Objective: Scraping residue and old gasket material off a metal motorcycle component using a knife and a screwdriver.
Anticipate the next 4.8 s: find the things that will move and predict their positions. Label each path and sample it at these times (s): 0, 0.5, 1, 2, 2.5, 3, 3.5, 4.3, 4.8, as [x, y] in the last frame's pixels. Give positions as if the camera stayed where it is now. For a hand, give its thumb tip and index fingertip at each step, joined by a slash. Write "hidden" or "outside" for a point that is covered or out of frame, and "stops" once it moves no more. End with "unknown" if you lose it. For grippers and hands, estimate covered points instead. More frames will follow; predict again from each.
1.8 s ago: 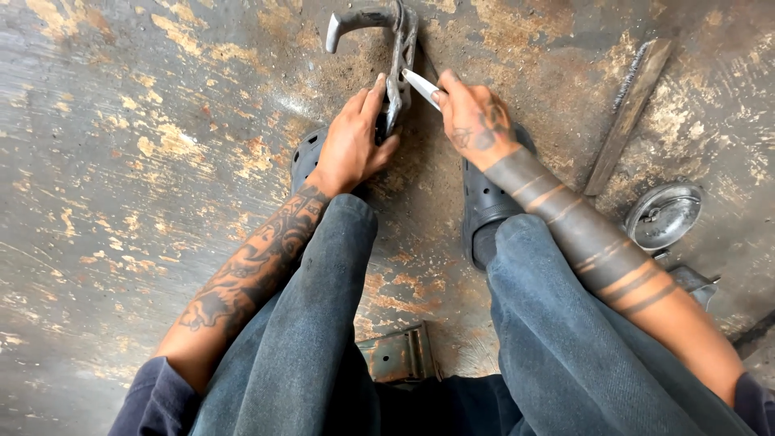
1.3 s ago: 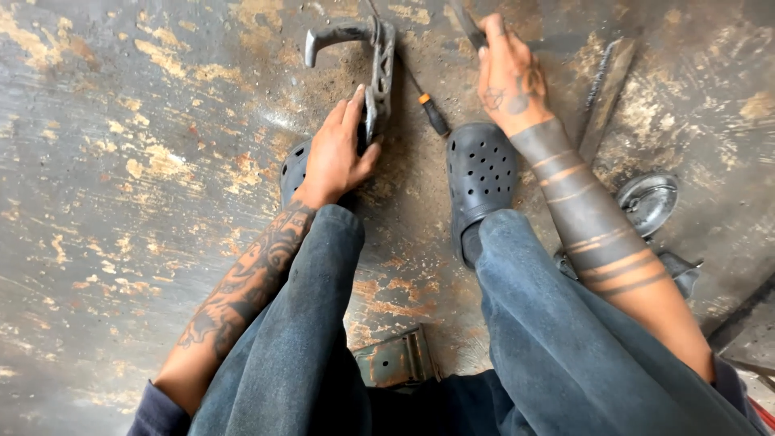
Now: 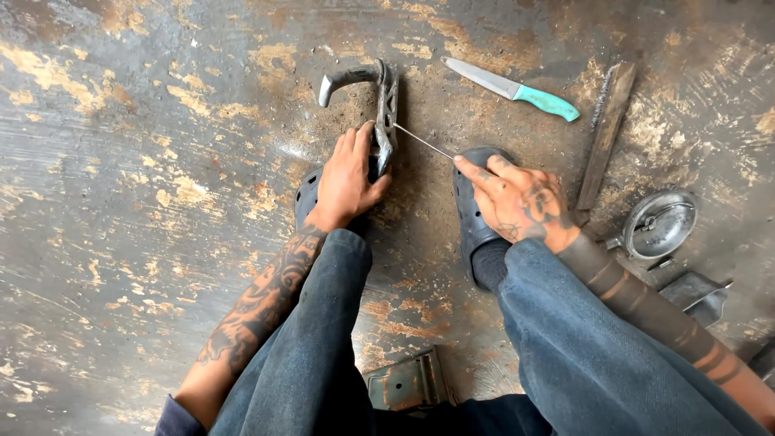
screwdriver with black and orange handle: [463, 162] [457, 174] [454, 171] [457, 167] [458, 171] [455, 172] [449, 166] [463, 135] [438, 170]
right hand: [481, 183]/[458, 159] [474, 189]/[456, 171] [465, 186]/[444, 158] [468, 197]/[444, 158] [468, 190]/[446, 160] [457, 185]/[441, 161] [467, 185]/[450, 165] [470, 140]/[450, 131] [450, 195]/[436, 162]

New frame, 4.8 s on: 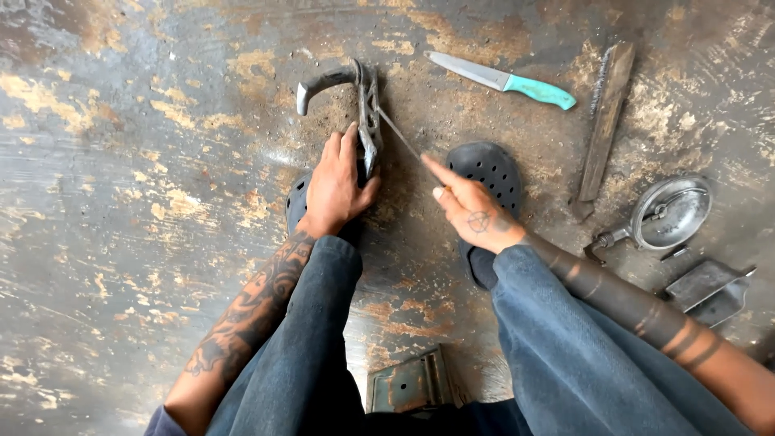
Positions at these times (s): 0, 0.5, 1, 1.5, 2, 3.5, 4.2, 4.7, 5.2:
screwdriver with black and orange handle: [427, 167] [439, 163] [424, 171] [441, 143] [430, 147] [441, 117] [445, 127] [429, 118] [458, 85]
right hand: [443, 191]/[428, 158] [453, 175]/[433, 155] [436, 185]/[418, 154] [454, 157]/[433, 127] [433, 161]/[416, 126] [469, 98]/[445, 100] [468, 114]/[460, 98] [446, 142]/[428, 116] [463, 87]/[454, 90]

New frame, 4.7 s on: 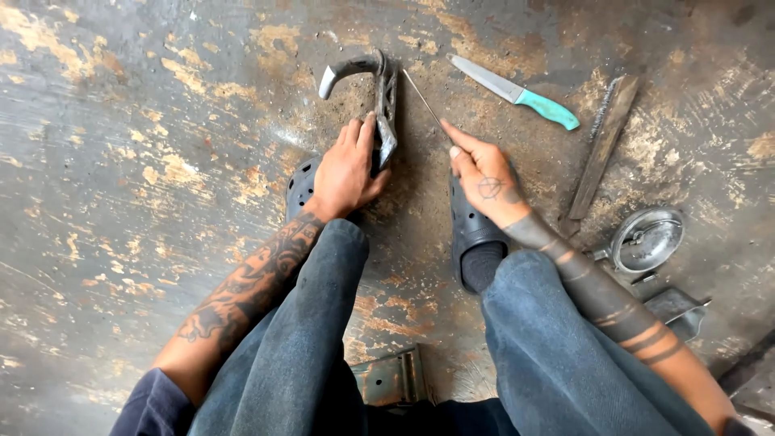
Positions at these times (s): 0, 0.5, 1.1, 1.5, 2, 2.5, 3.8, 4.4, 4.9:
screwdriver with black and orange handle: [443, 125] [476, 96] [475, 84] [484, 66] [467, 56] [502, 88] [472, 129] [474, 125] [479, 115]
right hand: [458, 150]/[443, 123] [481, 99]/[471, 100] [479, 91]/[463, 81] [471, 69]/[461, 64] [464, 56]/[448, 53] [482, 82]/[479, 79] [480, 123]/[472, 123] [494, 105]/[492, 125] [456, 122]/[430, 92]

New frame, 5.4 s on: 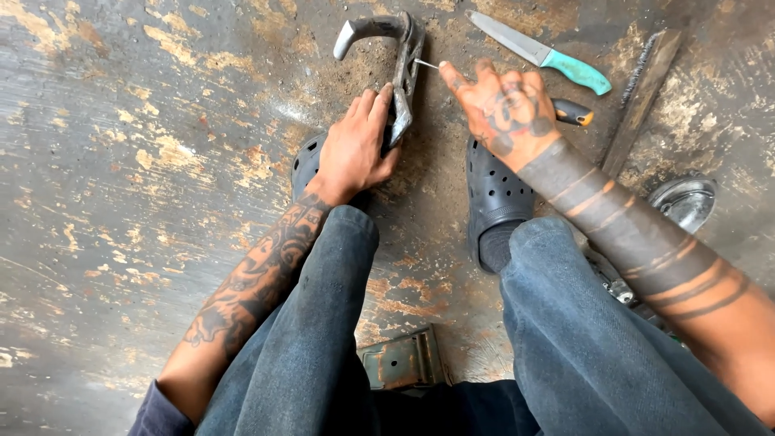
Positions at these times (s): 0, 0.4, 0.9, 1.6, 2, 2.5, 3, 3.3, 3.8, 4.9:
screwdriver with black and orange handle: [504, 90] [508, 73] [507, 79] [496, 109] [510, 88] [501, 96] [500, 103] [500, 94] [496, 122] [518, 51]
right hand: [473, 98]/[451, 66] [450, 73]/[441, 58] [447, 80]/[437, 72] [441, 95]/[427, 81] [450, 82]/[436, 67] [436, 91]/[423, 69] [443, 87]/[432, 71] [436, 80]/[427, 71] [444, 87]/[432, 79] [449, 72]/[433, 70]

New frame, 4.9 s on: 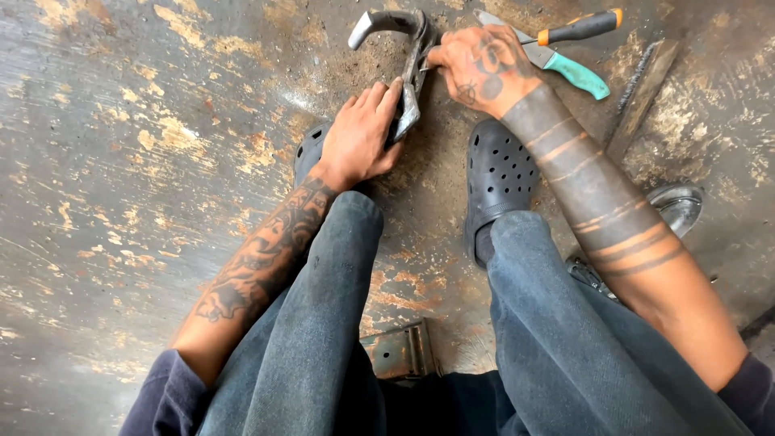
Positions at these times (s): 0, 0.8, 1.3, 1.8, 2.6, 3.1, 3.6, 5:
grey metal motorcycle part with curved pipe: [414, 64] [416, 56] [414, 54] [414, 50] [363, 2] [362, 22] [468, 139] hidden
screwdriver with black and orange handle: [523, 44] [519, 80] [513, 78] [520, 73] [570, 127] [601, 129] outside hidden
left hand: [396, 139]/[395, 76] [398, 136]/[395, 71] [395, 133]/[394, 70] [393, 130]/[396, 66] [337, 58]/[370, 25] [331, 117]/[329, 38] [359, 323]/[383, 206] unknown
right hand: [453, 63]/[437, 61] [453, 59]/[445, 50] [445, 69]/[434, 56] [457, 57]/[444, 47] [544, 115]/[537, 102] [582, 122]/[578, 109] outside unknown

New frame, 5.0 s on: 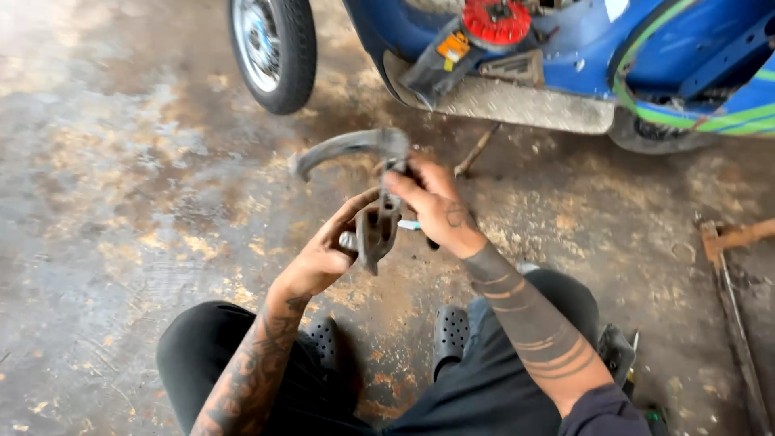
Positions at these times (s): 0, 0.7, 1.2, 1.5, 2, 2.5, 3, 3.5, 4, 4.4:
grey metal motorcycle part with curved pipe: [383, 196] [362, 190] [355, 203] [357, 199] [360, 220] [361, 213] [364, 199] [380, 204] [382, 213] [395, 214]
screwdriver with black and orange handle: [424, 224] [440, 245] [427, 254] [455, 249] [479, 285] [454, 257] [485, 223] [507, 243] [494, 241] [521, 238]
left hand: [352, 259]/[384, 189] [358, 215]/[386, 185] [348, 225]/[381, 191] [361, 232]/[382, 192] [389, 256]/[396, 217] [388, 241]/[383, 201] [355, 221]/[387, 193] [385, 209]/[400, 193] [383, 213]/[398, 207] [387, 216]/[415, 210]
right hand: [384, 164]/[384, 166] [418, 199]/[419, 207] [413, 216]/[413, 218] [414, 233]/[406, 229] [408, 242]/[403, 246] [408, 228]/[403, 232] [433, 221]/[427, 218] [429, 235]/[420, 226] [424, 231]/[422, 236] [449, 222]/[440, 219]

